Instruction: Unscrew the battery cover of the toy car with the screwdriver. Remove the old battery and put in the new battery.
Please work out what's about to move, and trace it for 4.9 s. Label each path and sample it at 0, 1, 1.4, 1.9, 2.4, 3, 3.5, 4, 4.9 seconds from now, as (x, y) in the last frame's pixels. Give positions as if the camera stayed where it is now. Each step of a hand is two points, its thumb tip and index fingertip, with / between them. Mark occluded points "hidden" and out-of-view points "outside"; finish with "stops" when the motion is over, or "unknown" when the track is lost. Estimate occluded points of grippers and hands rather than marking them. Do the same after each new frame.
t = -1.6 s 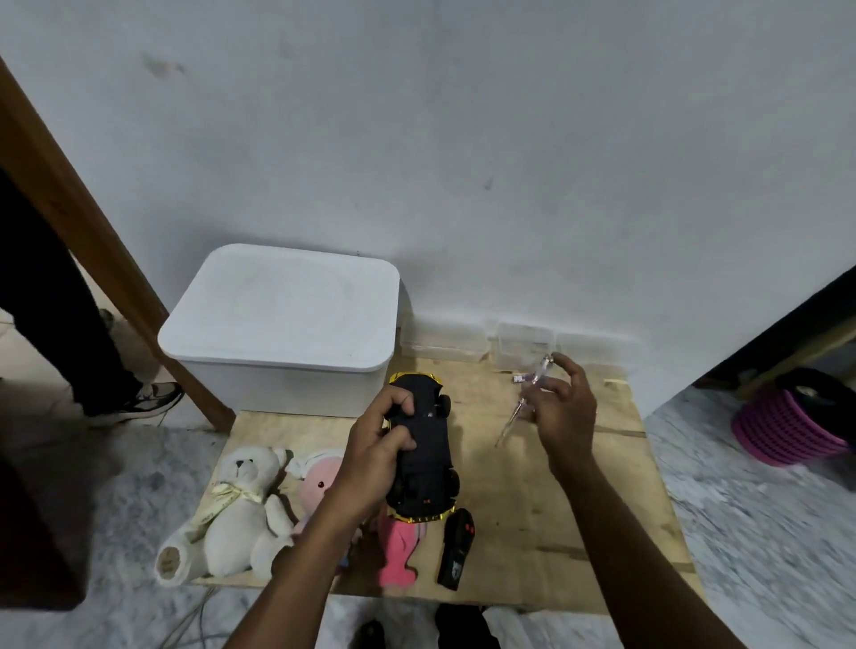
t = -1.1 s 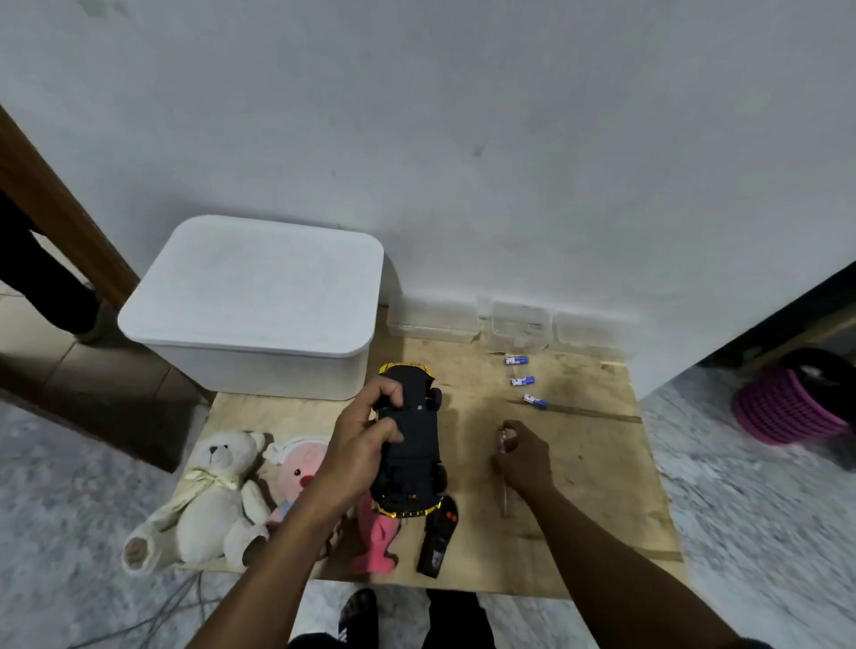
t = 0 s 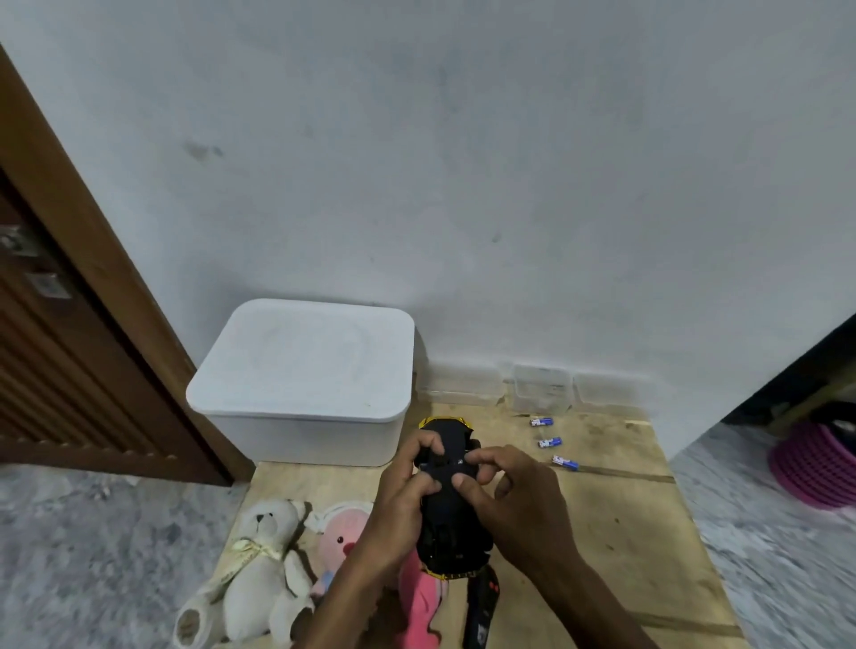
black and yellow toy car: (451, 500) (446, 492) (446, 491) (441, 489) (442, 490) (443, 486) (439, 480) (443, 479) (455, 494)
black battery cover: (449, 490) (445, 483) (445, 482) (443, 480) (513, 509) (514, 538) stops
blue and white battery: hidden hidden hidden hidden (445, 495) (445, 495) (445, 495) (451, 491) (536, 494)
left hand: (436, 488)/(445, 460) (421, 480)/(441, 446) (422, 478)/(445, 439) (414, 474)/(434, 434) (415, 483)/(434, 439) (417, 477)/(437, 434) (413, 474)/(430, 428) (421, 474)/(434, 419) (423, 480)/(444, 423)
right hand: (458, 478)/(465, 457) (454, 455)/(461, 456) (456, 458)/(449, 440) (462, 473)/(447, 455) (532, 509)/(519, 495) (512, 499)/(509, 483) (463, 496)/(464, 474) (459, 504)/(462, 478) (524, 459)/(534, 472)

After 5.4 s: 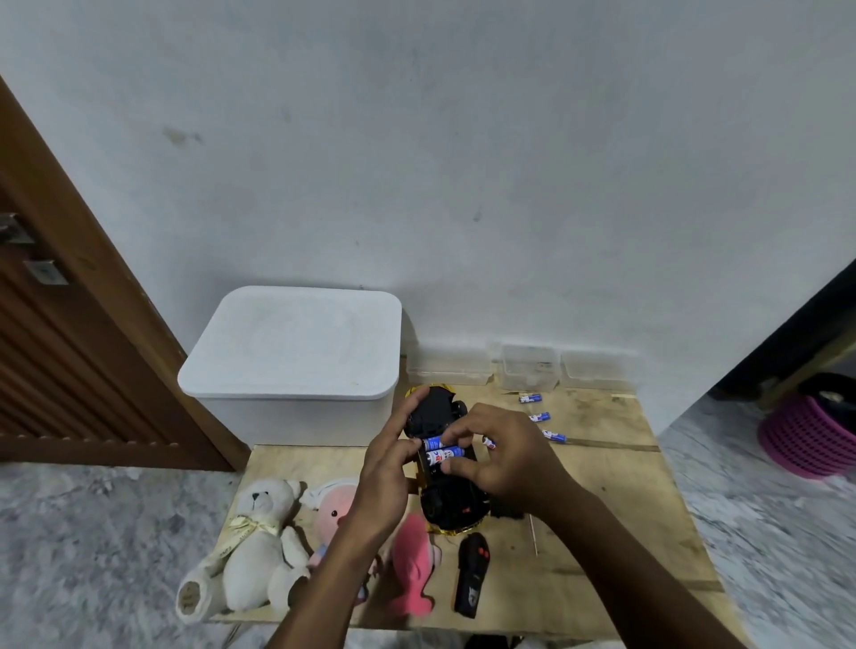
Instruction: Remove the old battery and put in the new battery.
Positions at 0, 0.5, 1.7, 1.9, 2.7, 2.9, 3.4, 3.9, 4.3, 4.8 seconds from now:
black and yellow toy car: (445, 462) (449, 462) (438, 453) (440, 458) (445, 454) (448, 454) (454, 452) (440, 444) (451, 446) (443, 463)
blue and white battery: (488, 443) hidden (513, 449) (503, 466) (495, 457) (499, 457) (502, 451) (528, 443) (536, 449) (546, 456)
blue and white battery: (445, 455) (447, 452) (494, 410) (508, 450) (497, 456) (500, 455) (503, 450) (528, 438) (536, 447) (546, 453)
blue and white battery: (437, 442) (437, 442) (437, 442) (437, 442) (445, 436) (448, 437) (460, 433) (527, 430) (534, 441) (546, 450)
left hand: (412, 441)/(432, 386) (416, 435)/(434, 382) (407, 435)/(425, 381) (408, 443)/(428, 387) (419, 440)/(430, 383) (424, 440)/(430, 385) (433, 438)/(442, 383) (423, 430)/(418, 384) (438, 432)/(432, 402) (433, 448)/(423, 426)
right hand: (441, 465)/(441, 439) (444, 453)/(436, 438) (502, 409)/(494, 374) (501, 421)/(489, 434) (450, 443)/(457, 425) (458, 438)/(461, 429) (460, 428)/(478, 430) (514, 407)/(511, 408) (521, 403)/(519, 419) (530, 414)/(530, 431)

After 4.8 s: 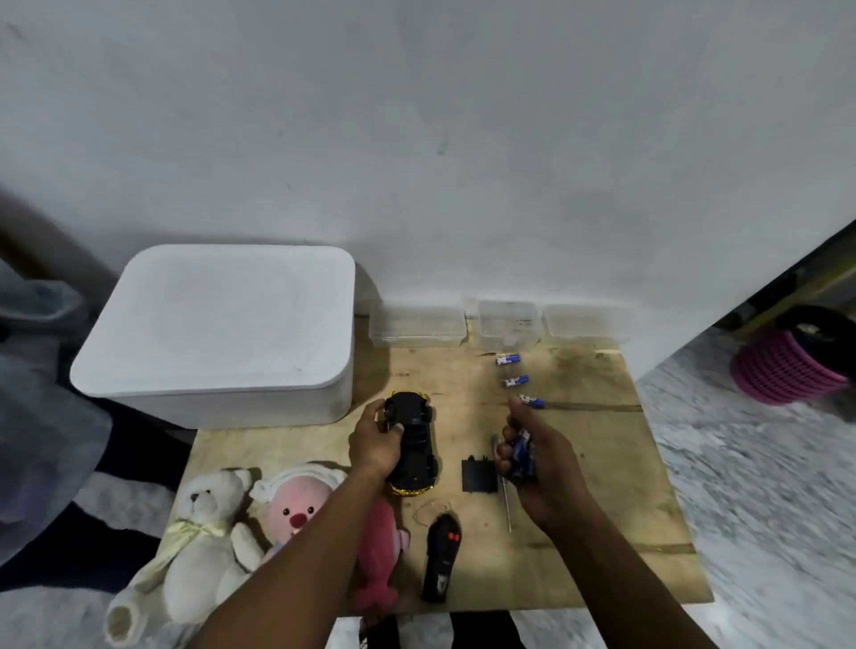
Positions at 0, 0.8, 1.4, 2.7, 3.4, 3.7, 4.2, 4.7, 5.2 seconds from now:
blue and white battery: (522, 458) hidden hidden hidden (596, 312) (598, 323) hidden hidden hidden
blue and white battery: (522, 455) hidden hidden hidden (596, 312) (598, 323) hidden hidden hidden
blue and white battery: (522, 448) hidden hidden hidden (596, 312) (598, 323) hidden hidden hidden
clear plastic box with lid: (583, 324) (583, 324) (600, 322) (611, 310) (604, 304) (604, 313) (593, 325) (590, 325) (585, 324)
left hand: (400, 426)/(388, 400) (496, 347)/(504, 336) (595, 333)/(580, 320) (595, 309)/(589, 301) (591, 298)/(595, 292) (589, 309)/(588, 300) (578, 338)/(575, 328) (584, 337)/(580, 325) (450, 357)/(457, 355)
right hand: (505, 402)/(503, 422) (589, 372)/(590, 375) (613, 337)/(624, 328) (635, 317)/(650, 317) (618, 307)/(614, 307) (669, 305)/(674, 289) (621, 354)/(609, 331) (618, 350)/(608, 330) (560, 385)/(551, 365)

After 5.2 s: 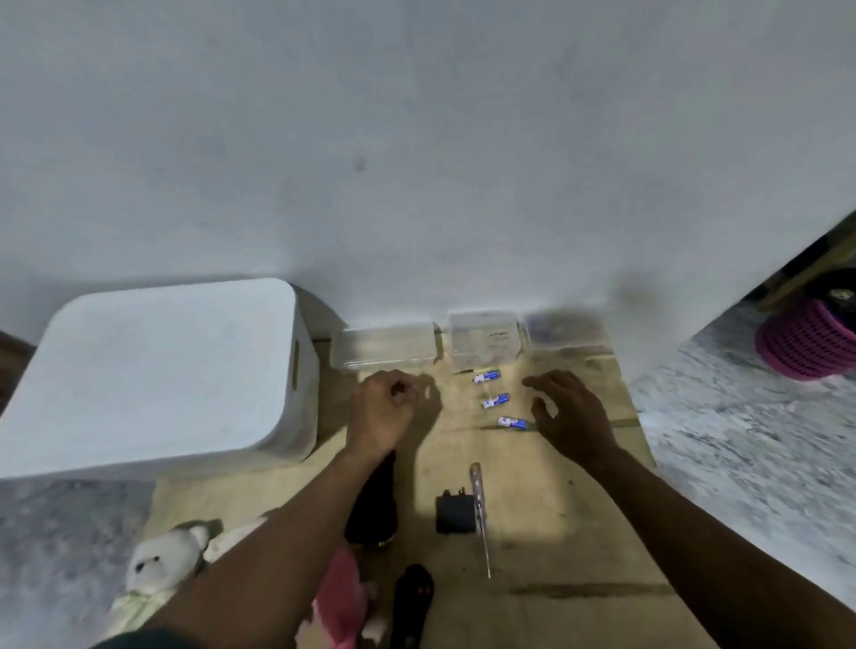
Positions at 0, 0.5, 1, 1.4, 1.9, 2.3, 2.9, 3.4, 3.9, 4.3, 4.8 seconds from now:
black and yellow toy car: (376, 502) (364, 494) (370, 488) (381, 456) (381, 455) (377, 453) (361, 502) (344, 551) (326, 538) (316, 542) (322, 556)
blue and white battery: (487, 376) (487, 376) (487, 376) (488, 393) (491, 418) (493, 441) (439, 507) (321, 551) (283, 560) (274, 560) (248, 606)
blue and white battery: (496, 400) (496, 400) (496, 400) (497, 412) (499, 429) (500, 444) (463, 492) (422, 492) (405, 504) (409, 496) (398, 514)
blue and white battery: (512, 423) hidden hidden hidden hidden (502, 453) (463, 502) (422, 507) (405, 521) (408, 512) (397, 527)
left hand: (410, 389)/(419, 386) (360, 474)/(354, 461) (360, 473)/(358, 454) (372, 447)/(368, 423) (369, 448)/(366, 425) (366, 445)/(363, 413) (349, 467)/(361, 445) (334, 494)/(356, 482) (320, 479)/(341, 469) (316, 477)/(306, 426) (323, 486)/(313, 431)
right hand: (539, 408)/(527, 387) (476, 461)/(461, 439) (478, 421)/(467, 397) (476, 410)/(474, 383) (482, 426)/(490, 418) (496, 406)/(484, 419) (451, 473)/(435, 472) (365, 495)/(383, 487) (367, 493)/(365, 486) (370, 485)/(367, 472) (366, 503)/(368, 493)

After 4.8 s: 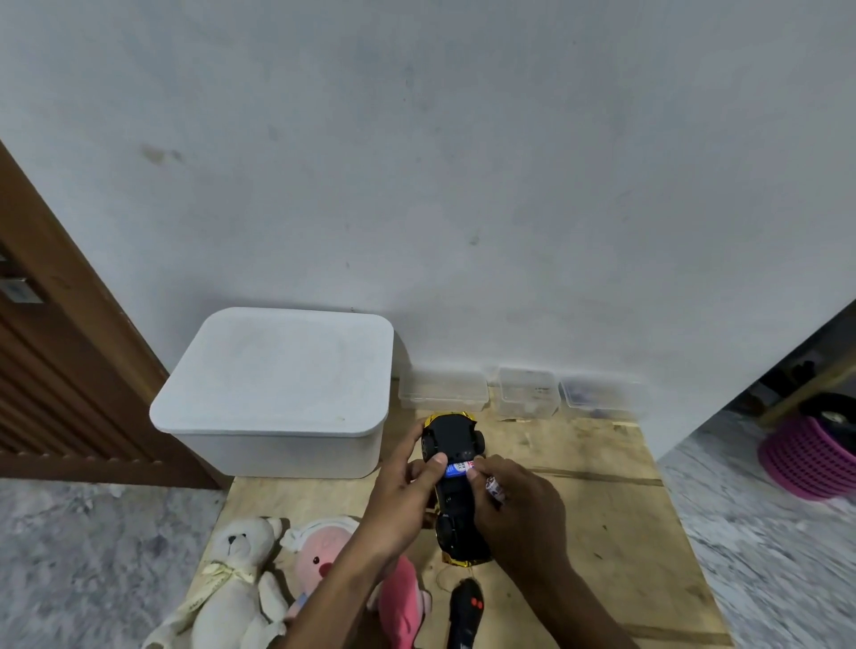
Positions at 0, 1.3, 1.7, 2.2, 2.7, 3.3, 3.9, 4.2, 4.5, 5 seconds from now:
black and yellow toy car: (457, 490) (454, 494) (452, 490) (452, 485) (440, 463) (432, 464) (435, 463) (438, 461) (443, 460) (448, 470)
blue and white battery: (459, 468) (429, 448) stops
blue and white battery: (494, 488) (493, 491) (453, 487) (444, 481) (432, 460) stops
blue and white battery: (496, 494) (498, 492) (484, 502) (478, 479) (473, 461) (475, 449) (452, 457) (446, 465) (449, 468) (440, 486)
left hand: (442, 454)/(434, 414) (434, 455)/(427, 422) (438, 452)/(426, 417) (435, 444)/(426, 410) (418, 430)/(410, 400) (410, 430)/(403, 400) (415, 429)/(408, 401) (415, 429)/(405, 400) (423, 430)/(415, 400) (423, 441)/(417, 411)
right hand: (472, 474)/(471, 469) (454, 481)/(448, 463) (448, 491)/(442, 480) (441, 480)/(442, 472) (466, 459)/(462, 445) (468, 464)/(462, 425) (453, 457)/(470, 452) (451, 462)/(466, 472) (463, 453)/(468, 459) (501, 553)/(502, 509)

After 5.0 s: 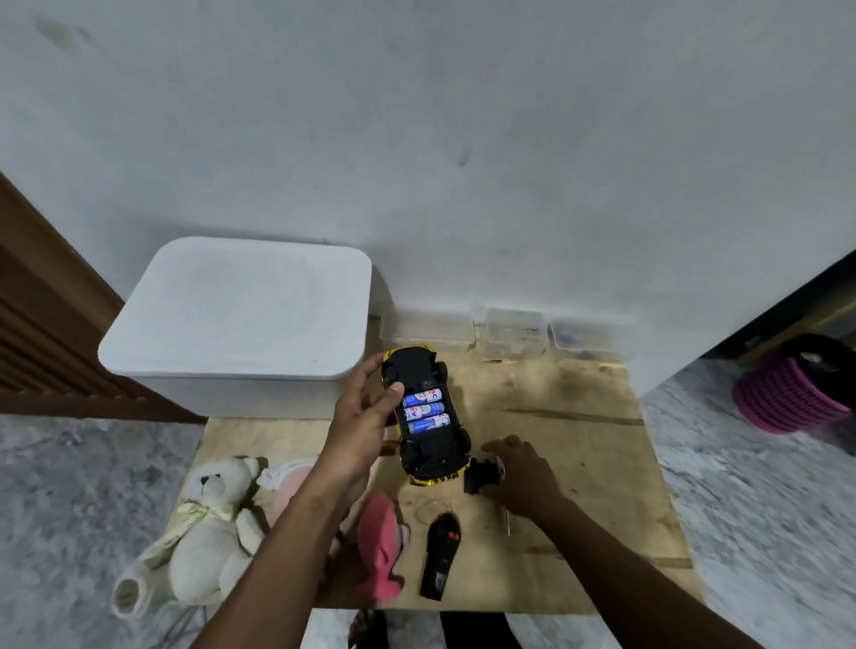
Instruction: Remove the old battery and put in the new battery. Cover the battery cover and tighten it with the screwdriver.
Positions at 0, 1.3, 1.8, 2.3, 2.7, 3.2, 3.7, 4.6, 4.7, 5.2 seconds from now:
black and yellow toy car: (425, 415) (393, 428) (387, 428) (392, 430) (394, 432) (396, 433) (405, 436) (394, 428) stops
black battery cover: (481, 475) (417, 398) (378, 422) (385, 426) (389, 427) (393, 428) (398, 432) (390, 423) stops
left hand: (400, 385)/(394, 353) (369, 388)/(368, 353) (360, 384)/(361, 350) (365, 388)/(366, 355) (371, 391)/(369, 356) (375, 395)/(372, 359) (381, 397)/(380, 361) (373, 390)/(368, 355) (380, 394)/(369, 353) (388, 401)/(371, 354)
right hand: (480, 490)/(483, 448) (441, 382)/(447, 366) (406, 398)/(392, 389) (404, 410)/(390, 392) (403, 417)/(408, 385) (408, 417)/(412, 394) (421, 403)/(419, 400) (411, 390)/(411, 390) (410, 390)/(409, 391) (410, 394)/(406, 379)

